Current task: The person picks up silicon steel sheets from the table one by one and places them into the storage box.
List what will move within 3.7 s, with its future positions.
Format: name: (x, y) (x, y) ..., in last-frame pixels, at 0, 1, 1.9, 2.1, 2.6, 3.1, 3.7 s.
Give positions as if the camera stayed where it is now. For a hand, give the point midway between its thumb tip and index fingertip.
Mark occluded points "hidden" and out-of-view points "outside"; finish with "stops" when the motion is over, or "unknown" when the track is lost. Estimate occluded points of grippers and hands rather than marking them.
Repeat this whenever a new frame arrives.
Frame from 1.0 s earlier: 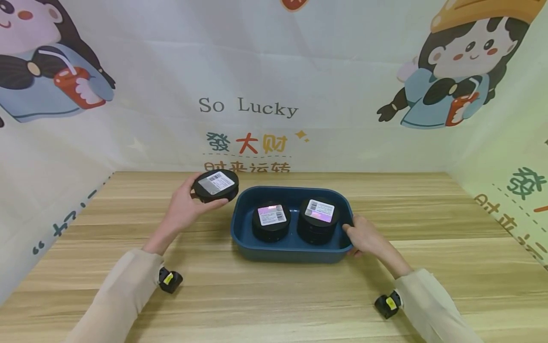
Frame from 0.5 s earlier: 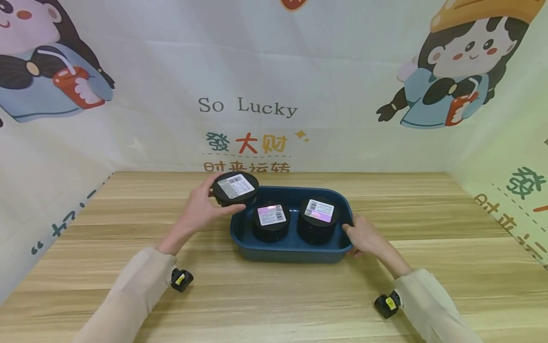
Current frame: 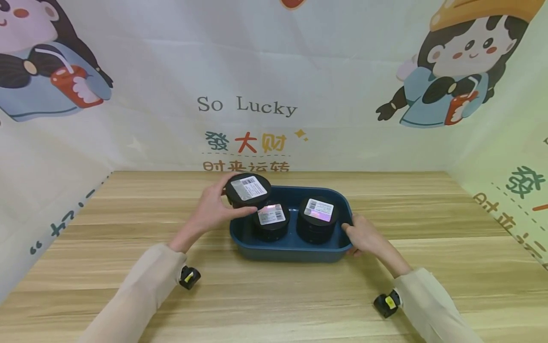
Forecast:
black round silicon steel sheet stack with white label: (248, 191) (265, 200) (268, 206) (269, 206) stops
left hand: (245, 190) (262, 198) (262, 202) (262, 203) (262, 207) stops

